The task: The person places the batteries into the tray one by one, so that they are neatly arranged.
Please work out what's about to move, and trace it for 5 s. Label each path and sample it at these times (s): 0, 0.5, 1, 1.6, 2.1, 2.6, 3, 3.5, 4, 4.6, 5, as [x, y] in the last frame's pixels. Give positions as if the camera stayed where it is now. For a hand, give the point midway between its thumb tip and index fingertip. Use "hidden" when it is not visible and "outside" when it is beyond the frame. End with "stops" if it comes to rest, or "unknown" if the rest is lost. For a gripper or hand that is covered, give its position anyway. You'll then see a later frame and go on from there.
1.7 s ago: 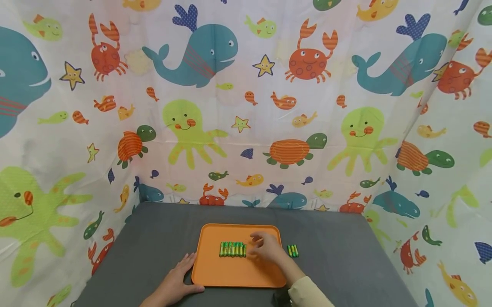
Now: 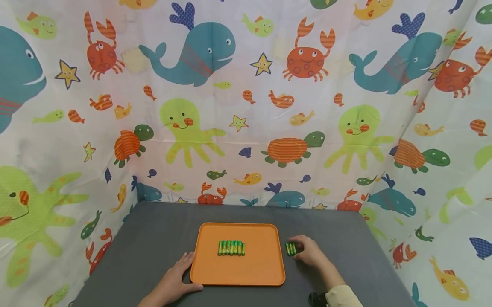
small green battery: [294, 248] [296, 249] [292, 241] [269, 239] [253, 241] [249, 247] stops
right hand: [293, 247] [295, 248] [292, 238] [269, 238] [255, 240] [250, 245] [247, 246] [250, 242] [267, 236] [290, 249] [291, 249]

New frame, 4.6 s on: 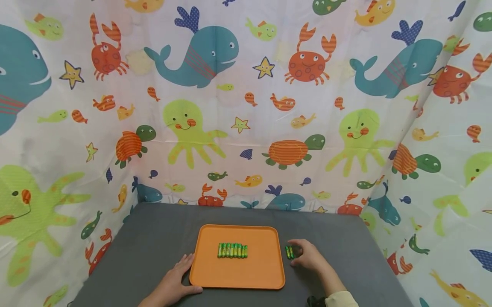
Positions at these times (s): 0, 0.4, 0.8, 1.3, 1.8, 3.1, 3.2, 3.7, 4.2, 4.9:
small green battery: [291, 252] [291, 252] [293, 253] [291, 248] [280, 242] [251, 251] stops
right hand: [291, 252] [292, 251] [293, 253] [292, 247] [280, 241] [250, 249] [250, 249] [249, 249] [261, 243] [282, 245]

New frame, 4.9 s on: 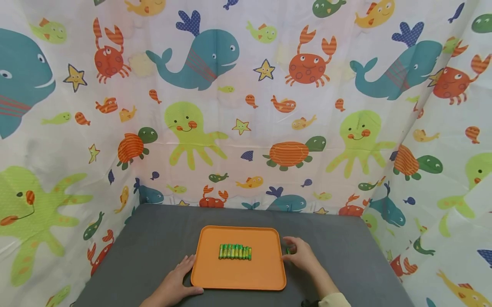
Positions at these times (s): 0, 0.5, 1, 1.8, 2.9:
small green battery: [288, 252] [288, 252] [288, 253] [271, 240] [254, 253]
right hand: [283, 246] [290, 254] [288, 253] [271, 239] [254, 253]

